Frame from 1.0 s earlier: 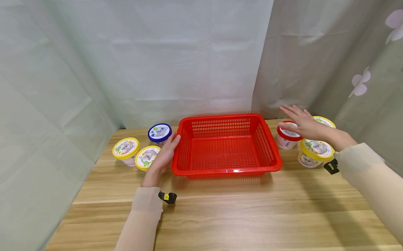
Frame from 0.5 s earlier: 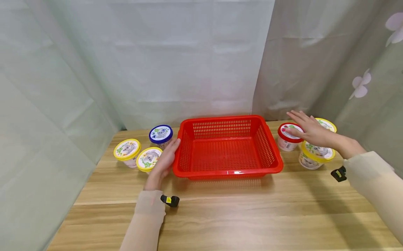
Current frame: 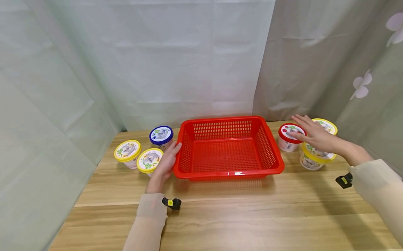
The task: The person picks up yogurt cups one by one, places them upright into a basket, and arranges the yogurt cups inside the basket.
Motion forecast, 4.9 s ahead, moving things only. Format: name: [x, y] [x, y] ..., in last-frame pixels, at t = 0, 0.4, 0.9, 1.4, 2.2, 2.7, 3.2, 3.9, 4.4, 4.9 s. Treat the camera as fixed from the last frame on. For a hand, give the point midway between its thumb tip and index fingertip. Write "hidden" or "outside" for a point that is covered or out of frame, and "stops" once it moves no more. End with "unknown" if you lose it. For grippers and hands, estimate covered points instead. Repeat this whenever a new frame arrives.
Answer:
yogurt cup with yellow lid: [316, 156] [316, 156] [316, 156] [316, 156] [316, 156] [316, 156] [317, 155] [318, 154] [320, 151] [319, 143]
right hand: [287, 127] [292, 129] [300, 133] [305, 140] [309, 150] [308, 153] [308, 153] [310, 151] [312, 148] [311, 141]

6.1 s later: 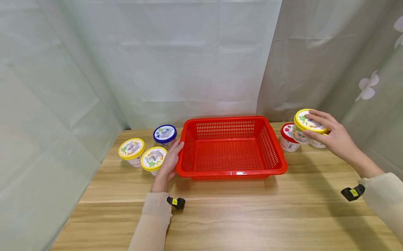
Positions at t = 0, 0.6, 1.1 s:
yogurt cup with yellow lid: [309, 125] [288, 115] [275, 113]
right hand: [299, 125] [277, 114] [265, 111]

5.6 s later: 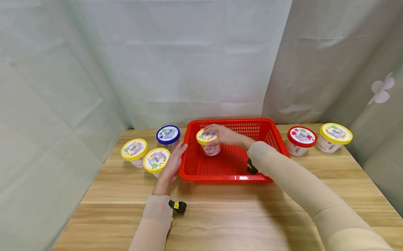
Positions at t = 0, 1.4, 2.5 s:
right hand: [197, 139] [197, 139] [206, 124]

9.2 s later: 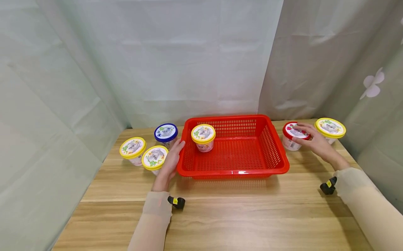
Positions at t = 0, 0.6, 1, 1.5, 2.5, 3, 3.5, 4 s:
yogurt cup with red lid: [295, 136] [295, 136] [295, 136] [296, 135] [296, 127] [295, 121] [294, 116] [293, 115]
right hand: [288, 133] [288, 133] [288, 133] [288, 132] [289, 124] [289, 118] [288, 114] [286, 112]

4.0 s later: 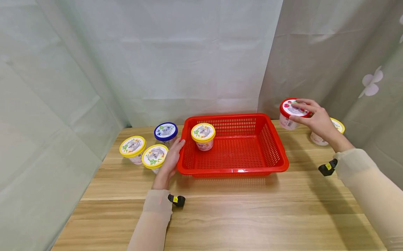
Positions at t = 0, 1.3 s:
yogurt cup with red lid: [293, 114] [281, 104]
right hand: [286, 111] [274, 102]

